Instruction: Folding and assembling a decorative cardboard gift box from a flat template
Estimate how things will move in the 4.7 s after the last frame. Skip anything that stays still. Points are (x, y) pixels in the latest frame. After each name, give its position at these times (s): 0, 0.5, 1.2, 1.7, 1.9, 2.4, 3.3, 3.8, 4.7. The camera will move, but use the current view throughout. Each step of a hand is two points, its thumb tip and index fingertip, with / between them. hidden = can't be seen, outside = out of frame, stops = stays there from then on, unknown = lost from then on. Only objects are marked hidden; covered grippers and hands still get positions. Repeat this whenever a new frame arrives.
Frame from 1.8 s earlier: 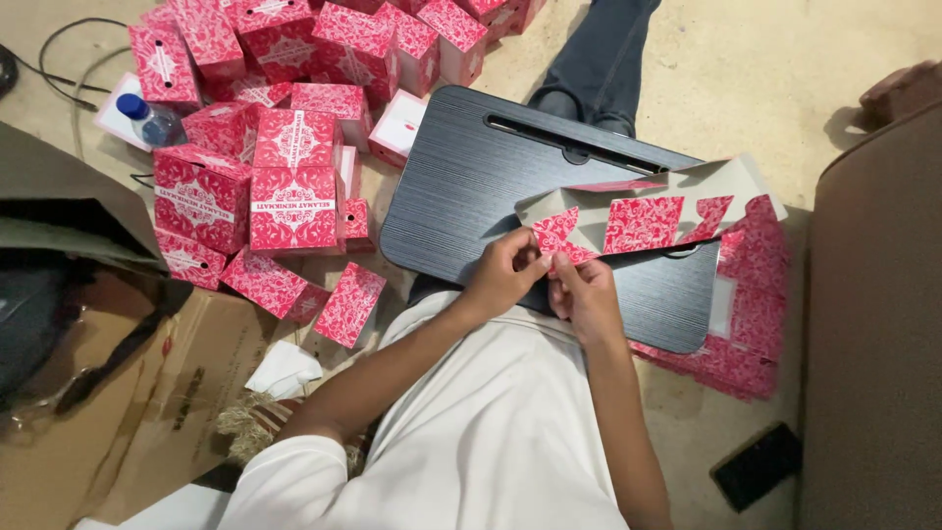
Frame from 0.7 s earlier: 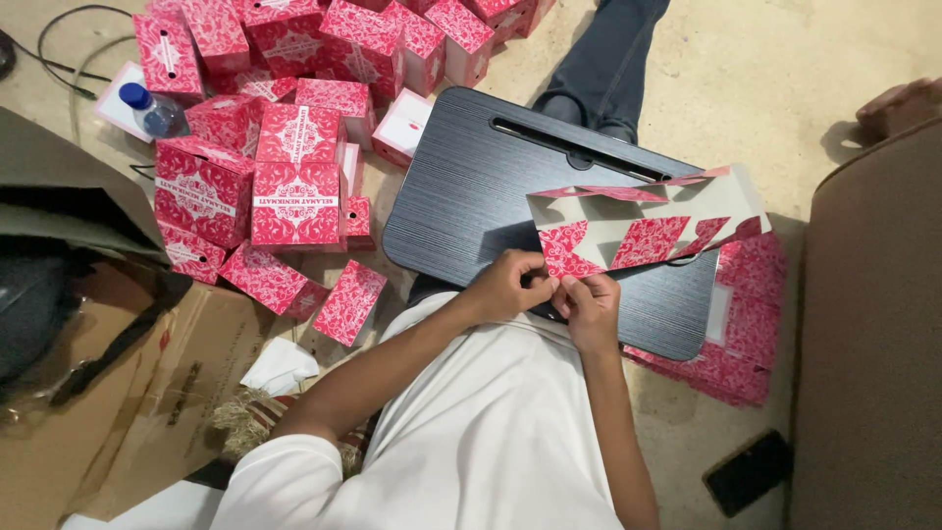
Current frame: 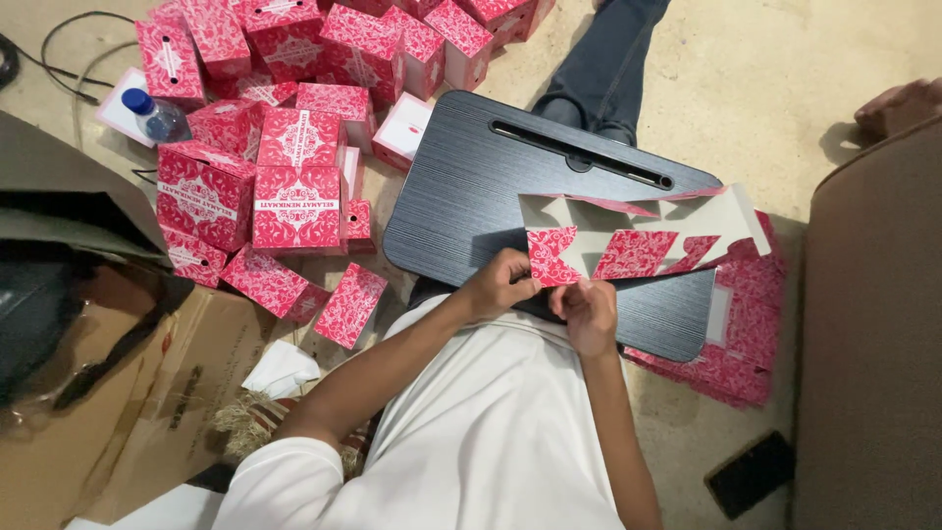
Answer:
pink patterned cardboard gift box: (640, 236) (633, 230) (619, 253) (611, 250) (599, 237) (596, 230) (553, 233) (548, 237) (539, 234)
left hand: (543, 285)/(536, 294) (558, 279)/(535, 290) (562, 290)/(552, 293) (545, 269)/(533, 287) (531, 255)/(522, 273) (527, 247)/(528, 274) (541, 267)/(524, 282) (552, 276)/(545, 293) (549, 271)/(538, 292)
right hand: (582, 280)/(554, 302) (570, 276)/(571, 293) (567, 278)/(564, 295) (573, 277)/(564, 295) (592, 275)/(579, 294) (617, 272)/(586, 291) (586, 273)/(568, 284) (572, 274)/(562, 291) (569, 280)/(561, 300)

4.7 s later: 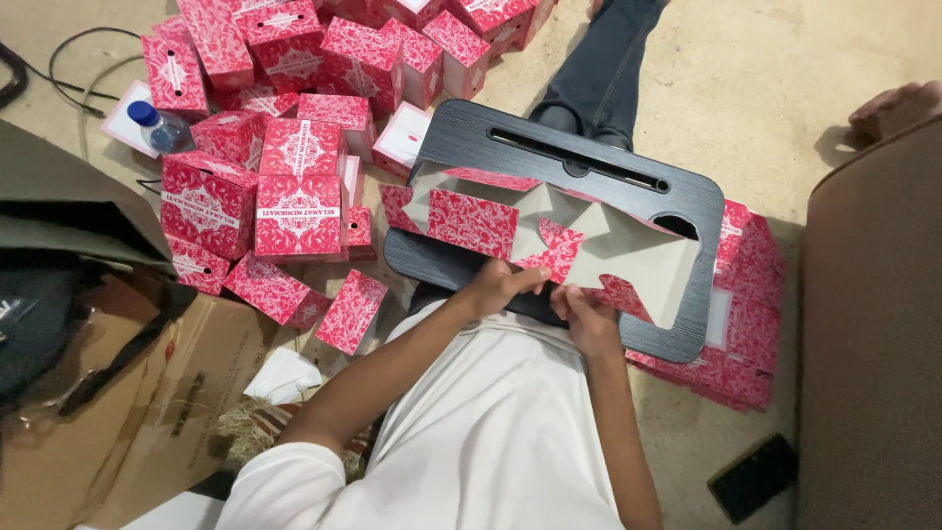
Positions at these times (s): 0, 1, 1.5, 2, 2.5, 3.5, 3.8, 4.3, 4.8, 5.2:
pink patterned cardboard gift box: (537, 238) (514, 232) (524, 210) (514, 203) (515, 207) (570, 189) (563, 188) (560, 187) (567, 193) (549, 188)
left hand: (547, 274)/(537, 295) (553, 273)/(550, 281) (534, 236)/(531, 259) (546, 263)/(539, 286) (537, 269)/(534, 281) (547, 252)/(549, 228) (541, 251)/(546, 236) (543, 260)/(543, 251) (559, 263)/(571, 242) (555, 269)/(564, 244)
right hand: (568, 284)/(560, 304) (626, 270)/(568, 291) (590, 271)/(559, 276) (572, 268)/(551, 286) (589, 275)/(613, 251) (594, 263)/(616, 241) (579, 281)/(613, 229) (589, 267)/(596, 244) (591, 261)/(594, 253) (555, 278)/(590, 243)

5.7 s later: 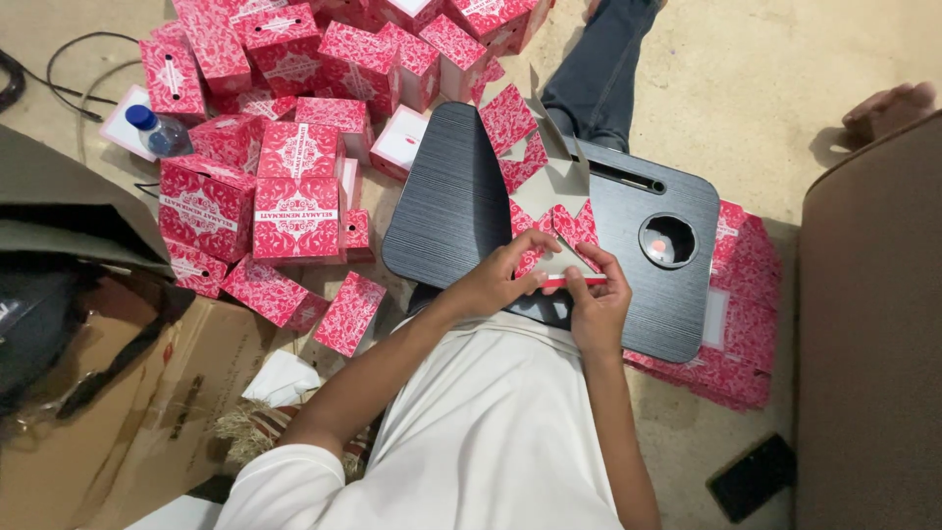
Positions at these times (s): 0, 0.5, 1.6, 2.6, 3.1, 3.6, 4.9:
pink patterned cardboard gift box: (548, 188) (548, 192) (545, 188) (545, 217) (542, 216) (566, 225) (578, 240)
left hand: (546, 275)/(561, 245) (548, 278)/(565, 252) (558, 283)/(569, 223) (475, 205)/(485, 186) (492, 213)/(468, 160) (509, 225)/(497, 213) (525, 236)/(516, 242)
right hand: (568, 268)/(583, 243) (614, 266)/(593, 245) (591, 269)/(639, 238) (656, 280)/(721, 285) (552, 269)/(558, 260) (557, 266)/(589, 240) (605, 268)/(624, 253)

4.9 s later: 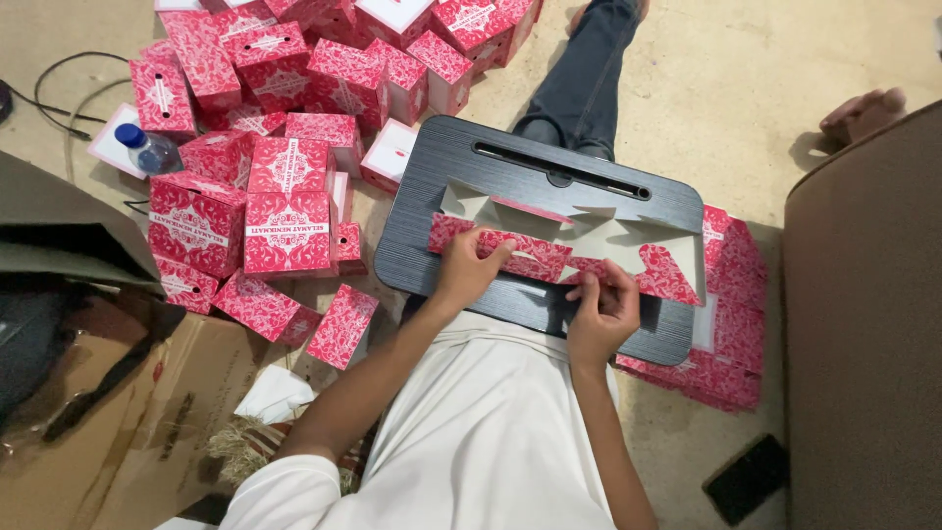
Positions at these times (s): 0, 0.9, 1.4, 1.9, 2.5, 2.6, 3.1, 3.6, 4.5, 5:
pink patterned cardboard gift box: (567, 247) (573, 242) (571, 238) (565, 226) (599, 235) (596, 235) (597, 233) (584, 233) (580, 231) (540, 201)
left hand: (515, 245)/(505, 251) (525, 267)/(524, 257) (524, 272)/(523, 265) (523, 270)/(523, 261) (496, 244)/(476, 200) (491, 241)/(465, 196) (514, 254)/(480, 243) (533, 268)/(505, 250) (541, 280)/(540, 253) (550, 309)/(562, 288)
right hand: (594, 275)/(611, 260) (566, 274)/(561, 264) (565, 275)/(557, 264) (566, 278)/(552, 265) (580, 277)/(585, 270) (580, 275)/(583, 270) (582, 272)/(580, 268) (564, 276)/(558, 269) (560, 278)/(563, 267) (539, 282)/(557, 247)

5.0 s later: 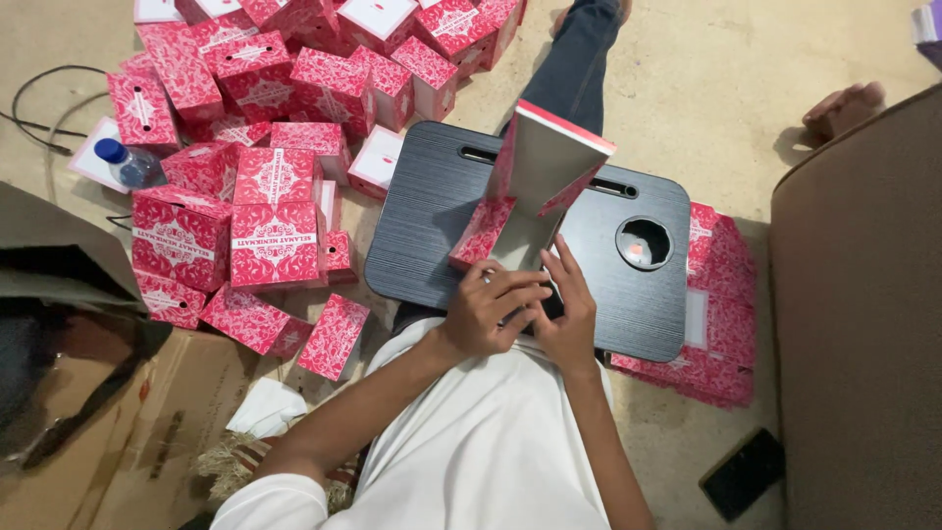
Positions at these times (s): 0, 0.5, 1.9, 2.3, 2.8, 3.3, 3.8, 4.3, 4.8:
pink patterned cardboard gift box: (527, 206) (524, 220) (504, 213) (498, 222) (489, 223) (481, 221) (514, 206) (531, 207) (557, 231)
left hand: (540, 314)/(551, 293) (543, 286)/(559, 269) (512, 252)/(516, 245) (521, 261)/(527, 258) (516, 274)/(539, 265) (513, 285)/(536, 273) (549, 337)/(601, 290) (509, 275)/(526, 239) (532, 292)/(538, 264)
right hand: (529, 287)/(546, 251) (531, 288)/(568, 247) (562, 283)/(568, 283) (561, 280)/(572, 285) (562, 280)/(578, 264) (543, 284)/(547, 268) (551, 290)/(558, 292) (536, 283)/(547, 289) (542, 291)/(553, 271)

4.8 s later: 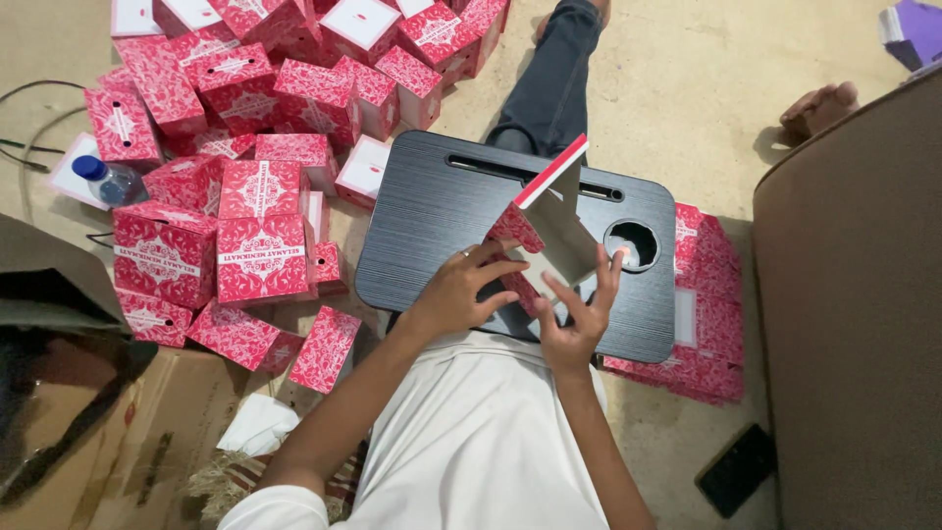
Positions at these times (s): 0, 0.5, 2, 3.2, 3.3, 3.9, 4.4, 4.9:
pink patterned cardboard gift box: (545, 236) (538, 249) (524, 261) (523, 260) (521, 262) (518, 259) stops
left hand: (522, 297)/(528, 269) (498, 265)/(495, 255) (491, 220)/(504, 193) (491, 302)/(501, 280) (486, 322)/(495, 281) (484, 303)/(477, 283) (482, 301)/(471, 275) (484, 302)/(454, 256)
right hand: (533, 296)/(543, 275) (581, 285)/(598, 263) (578, 235)/(593, 211) (544, 317)/(560, 287) (535, 324)/(560, 286) (529, 312)/(545, 297) (526, 317)/(586, 280) (530, 306)/(538, 284)

